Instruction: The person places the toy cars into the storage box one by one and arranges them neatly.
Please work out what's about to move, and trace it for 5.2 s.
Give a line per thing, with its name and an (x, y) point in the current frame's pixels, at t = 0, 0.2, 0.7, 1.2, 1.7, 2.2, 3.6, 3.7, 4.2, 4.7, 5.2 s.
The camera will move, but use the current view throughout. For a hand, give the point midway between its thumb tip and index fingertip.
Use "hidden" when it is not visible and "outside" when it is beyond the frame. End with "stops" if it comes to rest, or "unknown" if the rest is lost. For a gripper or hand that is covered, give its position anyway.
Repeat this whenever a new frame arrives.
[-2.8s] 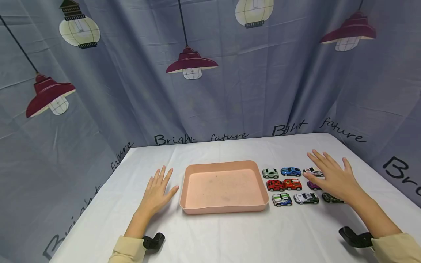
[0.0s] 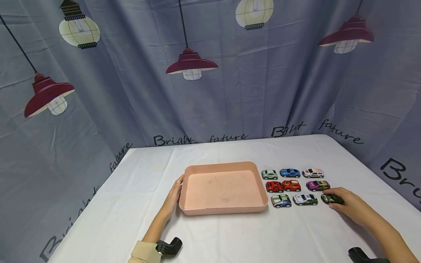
green camouflage toy car: (332, 199) (332, 199) (332, 199) (331, 196) (327, 193) (322, 190) (283, 180) (280, 179) (262, 177) (240, 184) (222, 191)
right hand: (331, 199) (333, 199) (335, 199) (333, 197) (329, 191) (323, 190) (285, 178) (283, 178) (264, 178) (243, 183) (225, 191)

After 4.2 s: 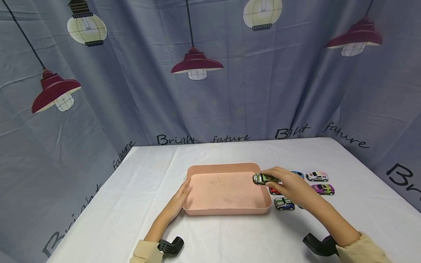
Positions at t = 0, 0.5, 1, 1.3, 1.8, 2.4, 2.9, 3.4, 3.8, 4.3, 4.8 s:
green camouflage toy car: (266, 179) (244, 185) (225, 192) (215, 196) (207, 202) stops
right hand: (268, 180) (247, 184) (228, 192) (219, 196) (211, 202) (211, 202) (213, 190) (225, 184) (235, 182) (250, 181) (266, 180)

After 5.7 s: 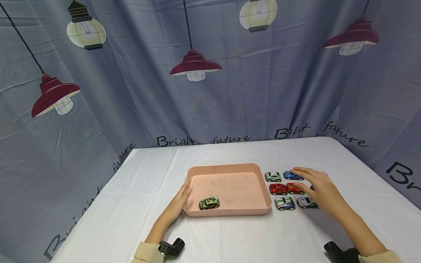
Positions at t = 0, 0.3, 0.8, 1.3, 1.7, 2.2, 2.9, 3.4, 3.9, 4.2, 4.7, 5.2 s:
purple and green toy car: (322, 189) (322, 189) (322, 189) (322, 188) (322, 188) (319, 186) (308, 179) (296, 175) (274, 176) (260, 178) (238, 179) (221, 182)
right hand: (298, 177) (312, 175) (322, 182) (323, 188) (324, 188) (321, 186) (309, 179) (298, 174) (278, 175) (264, 179) (243, 179) (224, 182)

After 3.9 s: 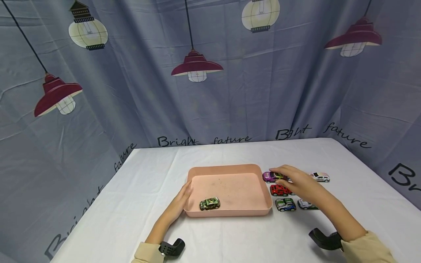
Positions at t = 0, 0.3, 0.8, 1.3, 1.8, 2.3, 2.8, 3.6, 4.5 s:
purple and green toy car: (275, 177) (261, 179) (239, 180) (222, 183) (208, 190) stops
right hand: (278, 176) (265, 179) (243, 180) (225, 183) (212, 190) (211, 192) (214, 189) (228, 178) (251, 180)

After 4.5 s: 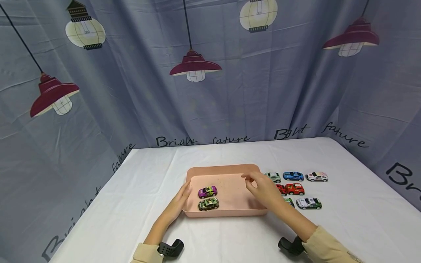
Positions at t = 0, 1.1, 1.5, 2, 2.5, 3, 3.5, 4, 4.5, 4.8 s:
white and pink toy car: (316, 176) (316, 176) (316, 176) (316, 176) (316, 176) (316, 177) (317, 176) (309, 168) (293, 164) (281, 167)
right hand: (250, 180) (288, 174) (303, 170) (314, 169) (318, 175) (321, 177) (323, 176) (313, 168) (297, 163) (285, 166)

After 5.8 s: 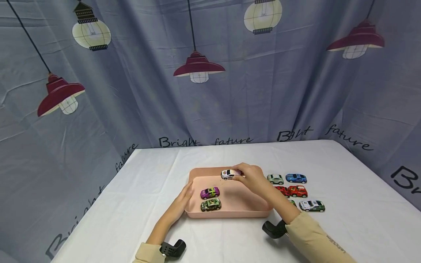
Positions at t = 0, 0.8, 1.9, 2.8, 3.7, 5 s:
white and pink toy car: (232, 175) (210, 181) stops
right hand: (237, 174) (215, 180) (218, 175) (238, 175) (269, 182) (312, 206)

